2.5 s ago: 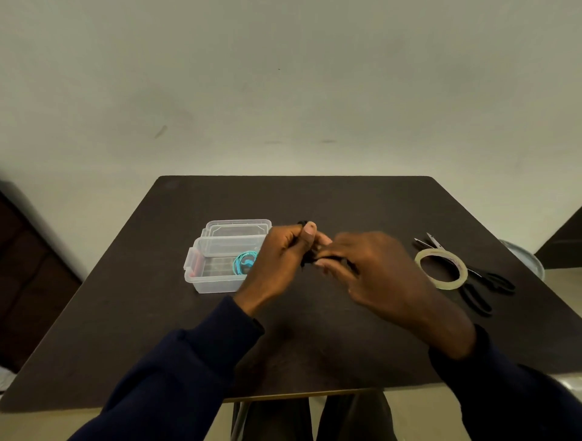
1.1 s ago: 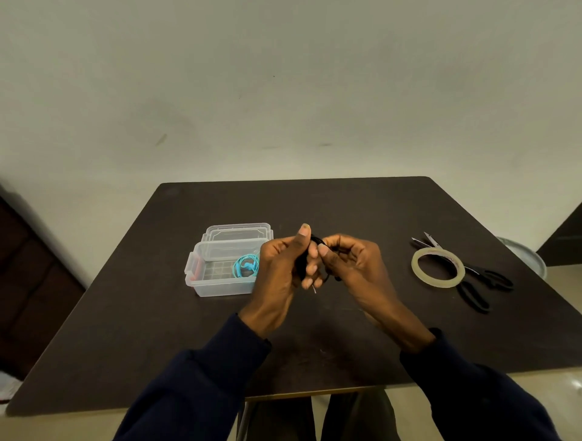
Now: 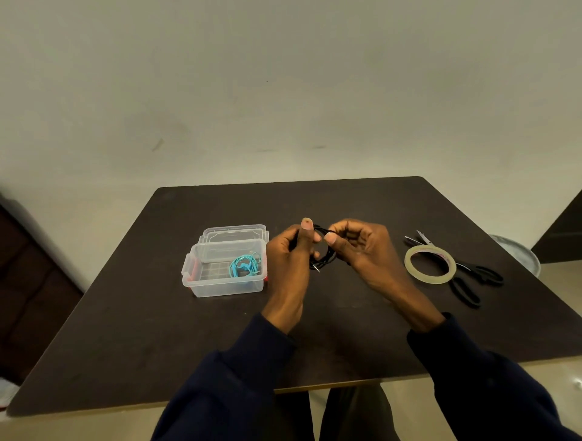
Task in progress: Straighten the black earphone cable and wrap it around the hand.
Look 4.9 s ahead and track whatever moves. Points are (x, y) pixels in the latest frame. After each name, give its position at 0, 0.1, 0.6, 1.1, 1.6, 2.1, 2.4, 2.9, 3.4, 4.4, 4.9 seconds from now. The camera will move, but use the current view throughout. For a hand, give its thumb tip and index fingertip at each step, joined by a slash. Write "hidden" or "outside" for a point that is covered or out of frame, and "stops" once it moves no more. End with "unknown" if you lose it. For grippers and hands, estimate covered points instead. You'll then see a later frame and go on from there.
black wired earphones: (320, 248) (322, 252) (319, 256) (319, 252) (327, 250) (325, 253) (328, 250) (331, 253) (331, 255) (318, 255) (330, 253)
left hand: (306, 219)/(321, 240) (307, 221)/(321, 243) (301, 223)/(314, 243) (301, 221)/(314, 239) (314, 220)/(326, 240) (313, 222)/(326, 241) (318, 221)/(329, 241) (318, 221)/(332, 238) (322, 224)/(334, 241) (310, 224)/(318, 248) (323, 221)/(332, 244)
right hand: (325, 234)/(323, 240) (328, 241)/(325, 244) (344, 250)/(337, 245) (331, 258)/(325, 249) (332, 248)/(324, 231) (336, 252)/(328, 244) (333, 255)/(331, 234) (340, 258)/(337, 239) (337, 259)/(339, 243) (359, 235)/(349, 232) (329, 250)/(329, 244)

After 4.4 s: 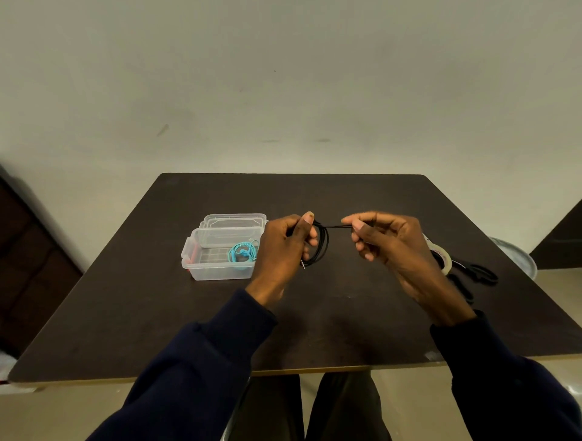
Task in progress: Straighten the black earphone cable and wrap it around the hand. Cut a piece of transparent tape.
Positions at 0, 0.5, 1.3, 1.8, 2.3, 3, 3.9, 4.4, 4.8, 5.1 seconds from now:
black wired earphones: (316, 243) (328, 241) (329, 244) (328, 245) (321, 248) (323, 258) (320, 283) stops
left hand: (310, 211)/(317, 236) (322, 208)/(330, 231) (319, 215)/(331, 233) (319, 222)/(329, 238) (315, 224)/(322, 237) (314, 237)/(323, 248) (314, 269)/(312, 271) (310, 267)/(305, 269) (296, 268)/(298, 269) (294, 273)/(297, 268)
right hand: (357, 225)/(347, 221) (327, 238)/(327, 232) (334, 243)/(337, 219) (320, 256)/(331, 222) (328, 251)/(325, 231) (330, 255)/(331, 242) (333, 272)/(329, 271) (326, 277)/(321, 266) (337, 266)/(330, 257) (341, 265)/(334, 255)

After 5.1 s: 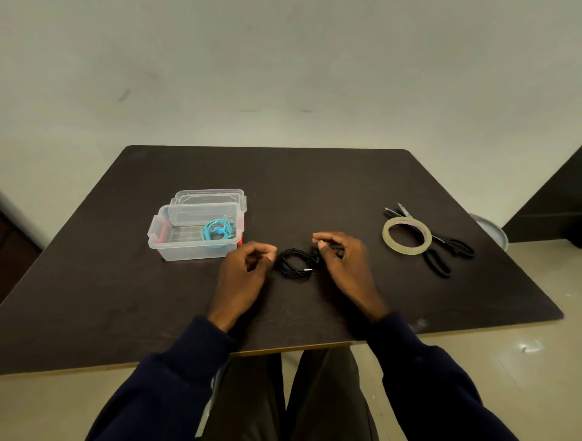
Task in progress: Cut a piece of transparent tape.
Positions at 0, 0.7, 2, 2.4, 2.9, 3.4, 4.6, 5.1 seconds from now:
roll of transparent tape: (406, 235) (374, 231) (306, 222) (297, 217) (303, 218) (302, 212) (305, 211) (305, 216)
left hand: (272, 252)/(276, 247) (266, 247)/(271, 241) (295, 217)/(298, 209) (288, 211)/(289, 200) (288, 209)/(289, 198) (290, 208)/(289, 192) (285, 210)/(288, 203) (301, 215)/(301, 198)
right hand: (321, 242)/(314, 233) (367, 237)/(365, 241) (313, 215)/(312, 231) (309, 213)/(302, 223) (314, 217)/(298, 217) (320, 211)/(307, 208) (327, 207)/(314, 207) (318, 216)/(312, 220)

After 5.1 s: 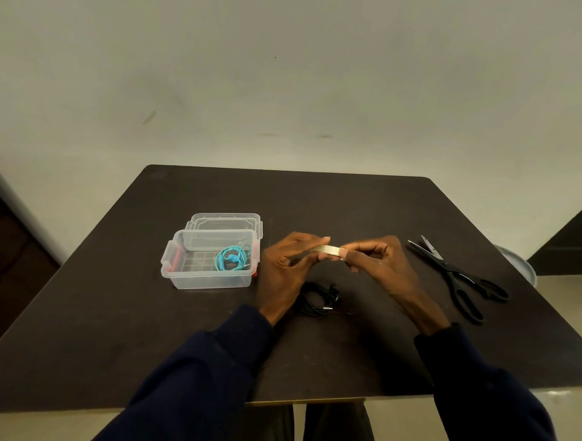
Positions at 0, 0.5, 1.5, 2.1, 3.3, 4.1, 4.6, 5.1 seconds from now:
left hand: (323, 251)/(323, 232) (316, 247)/(320, 237) (313, 248)/(318, 238) (311, 243)/(313, 232) (312, 247)/(312, 234) (318, 249)/(317, 232) (318, 251)/(321, 244) (317, 250)/(315, 242)
right hand: (341, 251)/(335, 256) (340, 252)/(326, 259) (326, 247)/(324, 262) (348, 244)/(337, 250) (351, 254)/(334, 248) (348, 254)/(338, 248) (337, 259)/(327, 254) (339, 257)/(331, 260)

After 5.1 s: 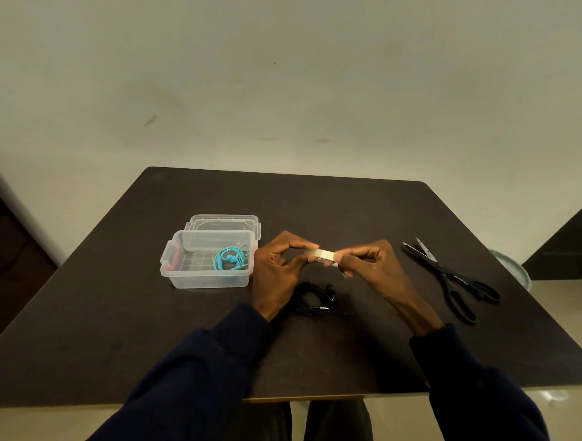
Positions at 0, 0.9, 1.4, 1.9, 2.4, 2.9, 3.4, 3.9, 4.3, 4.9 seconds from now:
left hand: (313, 250)/(312, 243) (315, 251)/(315, 241) (323, 258)/(326, 242) (315, 253)/(314, 242) (308, 246)/(312, 241) (310, 244)/(315, 237) (307, 244)/(314, 236) (305, 242)/(310, 239) (312, 246)/(315, 232) (305, 239)/(303, 234)
right hand: (335, 257)/(327, 260) (341, 260)/(327, 255) (340, 264)/(331, 260) (342, 259)/(332, 254) (355, 253)/(337, 249) (348, 257)/(335, 242) (344, 257)/(332, 244) (344, 246)/(341, 224) (340, 239)/(335, 232) (319, 273)/(321, 255)

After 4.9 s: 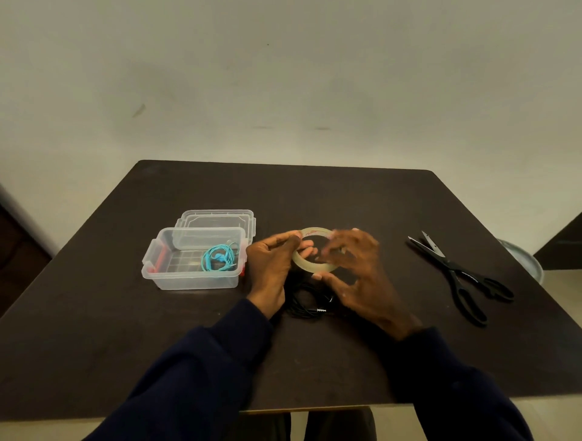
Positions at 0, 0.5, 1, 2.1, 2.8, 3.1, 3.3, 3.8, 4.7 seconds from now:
roll of transparent tape: (316, 250) (331, 254) (324, 255) (328, 252) (326, 251) (328, 254) (325, 253) (327, 258) (326, 261)
left hand: (301, 236)/(299, 231) (314, 243)/(314, 235) (312, 237)/(317, 238) (312, 237)/(317, 228) (308, 236)/(312, 226) (311, 239)/(316, 228) (310, 239)/(315, 229) (311, 244)/(317, 231) (312, 246)/(322, 231)
right hand: (316, 273)/(318, 253) (322, 261)/(324, 273) (331, 262)/(314, 252) (337, 243)/(328, 253) (347, 256)/(325, 254) (347, 257)/(327, 254) (343, 256)/(326, 253) (342, 256)/(329, 261) (330, 247)/(330, 272)

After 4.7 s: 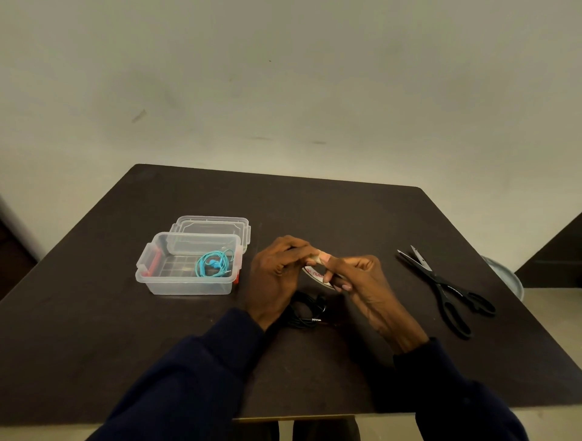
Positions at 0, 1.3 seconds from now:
right hand: (324, 257)/(323, 281) (343, 261)/(324, 259)

